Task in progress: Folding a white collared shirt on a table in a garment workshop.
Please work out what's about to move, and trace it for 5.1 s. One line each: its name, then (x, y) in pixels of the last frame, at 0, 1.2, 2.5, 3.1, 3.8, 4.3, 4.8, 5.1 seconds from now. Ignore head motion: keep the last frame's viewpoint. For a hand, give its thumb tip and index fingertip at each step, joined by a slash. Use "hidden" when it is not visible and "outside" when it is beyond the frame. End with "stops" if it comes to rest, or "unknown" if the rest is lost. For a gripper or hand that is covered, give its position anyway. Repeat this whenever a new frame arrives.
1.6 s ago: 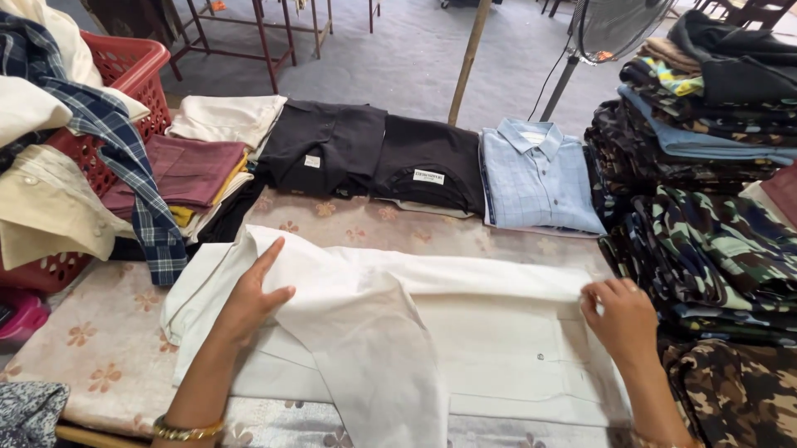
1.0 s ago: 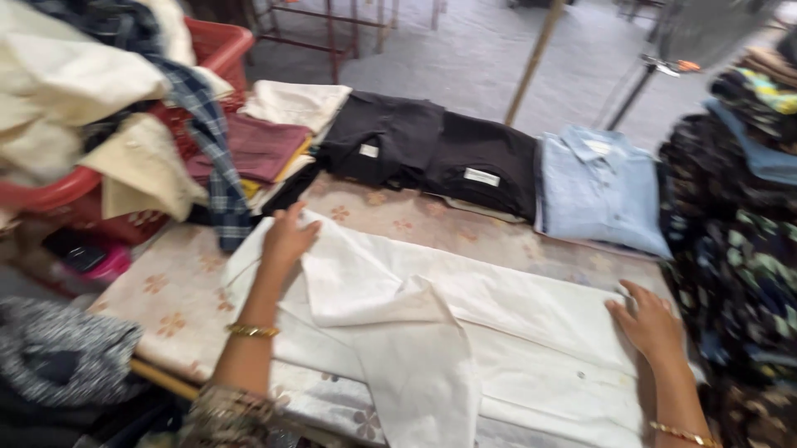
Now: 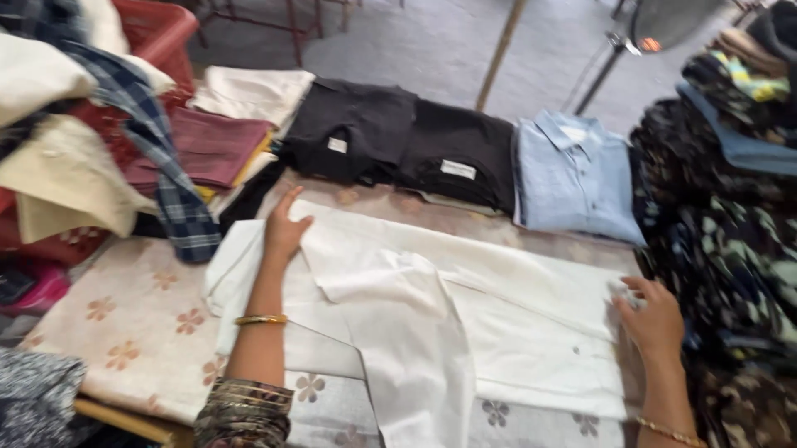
white collared shirt: (417, 314) (422, 315) (440, 324) (441, 324) (430, 310) (421, 307) (415, 303) (417, 302)
left hand: (314, 219)/(301, 187) (292, 229)/(283, 206) (366, 252)/(357, 215) (369, 249)/(360, 213) (357, 236)/(355, 211) (344, 237)/(351, 240) (355, 271)/(347, 266) (380, 261)/(376, 247)
right hand: (614, 300)/(629, 278) (611, 311)/(628, 287) (581, 318)/(591, 284) outside (639, 331)/(643, 302) (550, 278)/(574, 256) (590, 281)/(606, 268) (611, 273)/(626, 256)

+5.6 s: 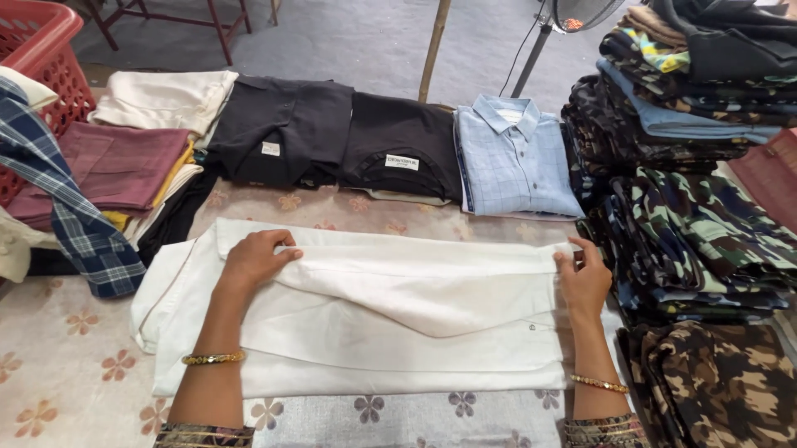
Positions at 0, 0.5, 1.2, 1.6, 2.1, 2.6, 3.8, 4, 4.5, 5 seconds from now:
white collared shirt: (361, 311) (371, 316) (395, 310) (392, 316) (360, 312) (365, 317) (405, 308) (383, 314) (346, 317) (340, 318)
left hand: (299, 254)/(289, 250) (415, 306)/(422, 266) (314, 257)/(293, 220) (256, 292)/(279, 240) (260, 271)/(294, 248) (267, 269)/(288, 254) (289, 256)/(264, 224) (296, 264)/(275, 226) (547, 304)/(551, 283) (486, 282)/(504, 276)
right hand: (554, 255)/(567, 241) (438, 299)/(438, 263) (530, 277)/(549, 250) (536, 281)/(551, 251) (559, 328)/(545, 286) (574, 297)/(557, 279) (545, 280)/(560, 256) (557, 295)/(581, 265) (557, 304)/(586, 280) (513, 302)/(526, 253)

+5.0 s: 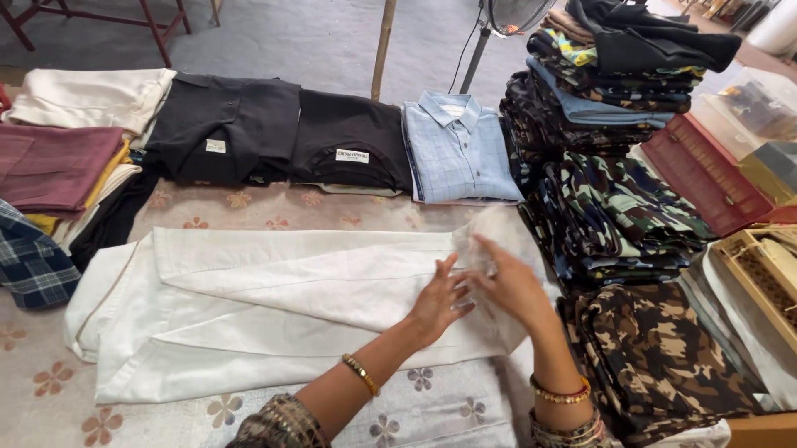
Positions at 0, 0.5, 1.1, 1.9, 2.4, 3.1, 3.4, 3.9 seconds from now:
white collared shirt: (305, 309) (289, 304) (286, 303) (299, 302) (306, 298) (304, 300) (309, 300) (268, 306)
left hand: (442, 261)/(459, 258) (406, 252)/(439, 253) (424, 283)/(395, 241) (469, 267)/(460, 233) (450, 279)/(442, 244) (453, 307)/(436, 260) (451, 309)/(437, 262) (335, 252)/(332, 242)
right hand: (467, 279)/(476, 234) (439, 294)/(427, 265) (416, 299)/(402, 268) (411, 379)/(408, 321) (460, 288)/(469, 260) (443, 291)/(448, 255) (447, 295)/(465, 251) (379, 320)/(375, 254)

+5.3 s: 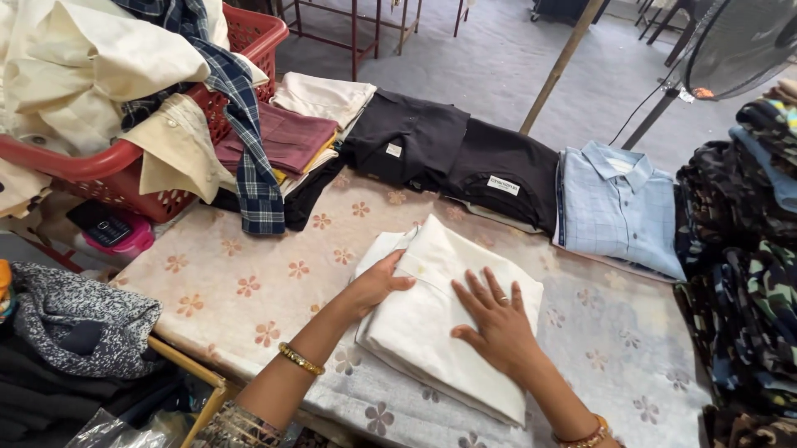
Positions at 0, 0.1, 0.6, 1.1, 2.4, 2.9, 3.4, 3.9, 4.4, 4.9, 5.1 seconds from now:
white collared shirt: (448, 317) (449, 317) (441, 322) (446, 310) (483, 316) (485, 319) (472, 322) (470, 327) (474, 317) stops
left hand: (419, 279)/(418, 256) (409, 280)/(404, 248) (369, 317)/(341, 275) (388, 311)/(371, 249) (425, 306)/(413, 267) (420, 289)/(422, 263) (432, 227)/(420, 213) (433, 229)/(429, 211) (490, 251)/(501, 220) (464, 276)/(467, 242) (442, 290)/(447, 259)
right hand: (448, 332)/(453, 281) (437, 330)/(443, 282) (416, 283)/(423, 243) (453, 233)/(453, 201) (543, 352)/(556, 326) (558, 350)/(565, 320) (553, 278)/(554, 268) (548, 264)/(555, 253) (493, 267)/(507, 237) (496, 295)/(504, 264) (516, 326)/(516, 295)

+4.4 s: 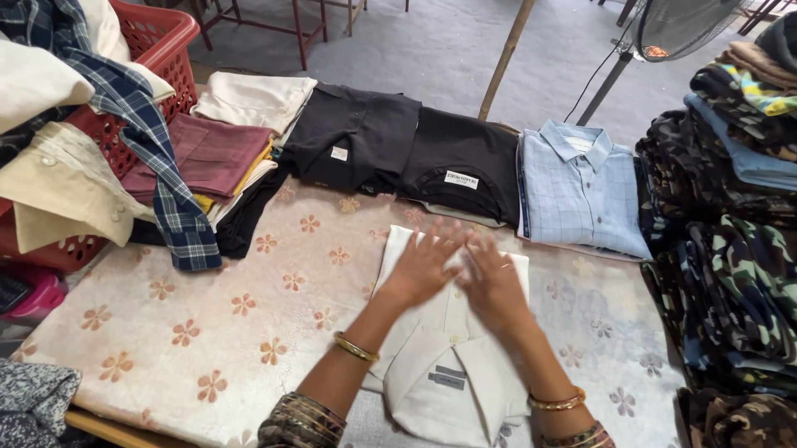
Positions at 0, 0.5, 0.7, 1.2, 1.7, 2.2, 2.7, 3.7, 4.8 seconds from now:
left hand: (461, 256)/(468, 222) (436, 284)/(436, 246) (414, 303)/(417, 268) (382, 378)/(391, 344) (372, 366)/(391, 342) (382, 367)/(391, 362) (389, 374)/(387, 368) (437, 318)/(447, 286) (542, 391)/(567, 385)
right hand: (466, 273)/(477, 240) (473, 299)/(478, 265) (496, 331)/(493, 297) (522, 422)/(520, 377) (516, 423)/(522, 363) (543, 409)/(535, 382) (553, 414)/(542, 393) (497, 333)/(497, 300) outside

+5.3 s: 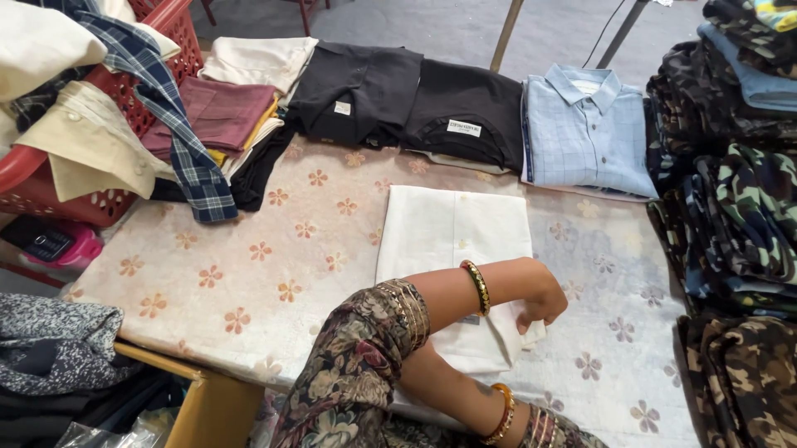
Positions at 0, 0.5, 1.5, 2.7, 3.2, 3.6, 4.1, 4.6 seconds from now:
white collared shirt: (456, 264) (499, 223) (461, 257) stops
left hand: (514, 322)/(540, 321) (520, 157)/(526, 132) (406, 183)/(404, 173) (453, 292)/(459, 249) (383, 285)/(390, 260) (385, 292)/(391, 259) (393, 301)/(395, 255) (389, 297)/(389, 266)
right hand: (373, 350)/(360, 327) (501, 318)/(493, 311) (515, 201)/(521, 188) (466, 292)/(462, 259) (546, 322)/(544, 302) (556, 330)/(552, 301) (548, 331)/(548, 306) (558, 331)/(560, 314)

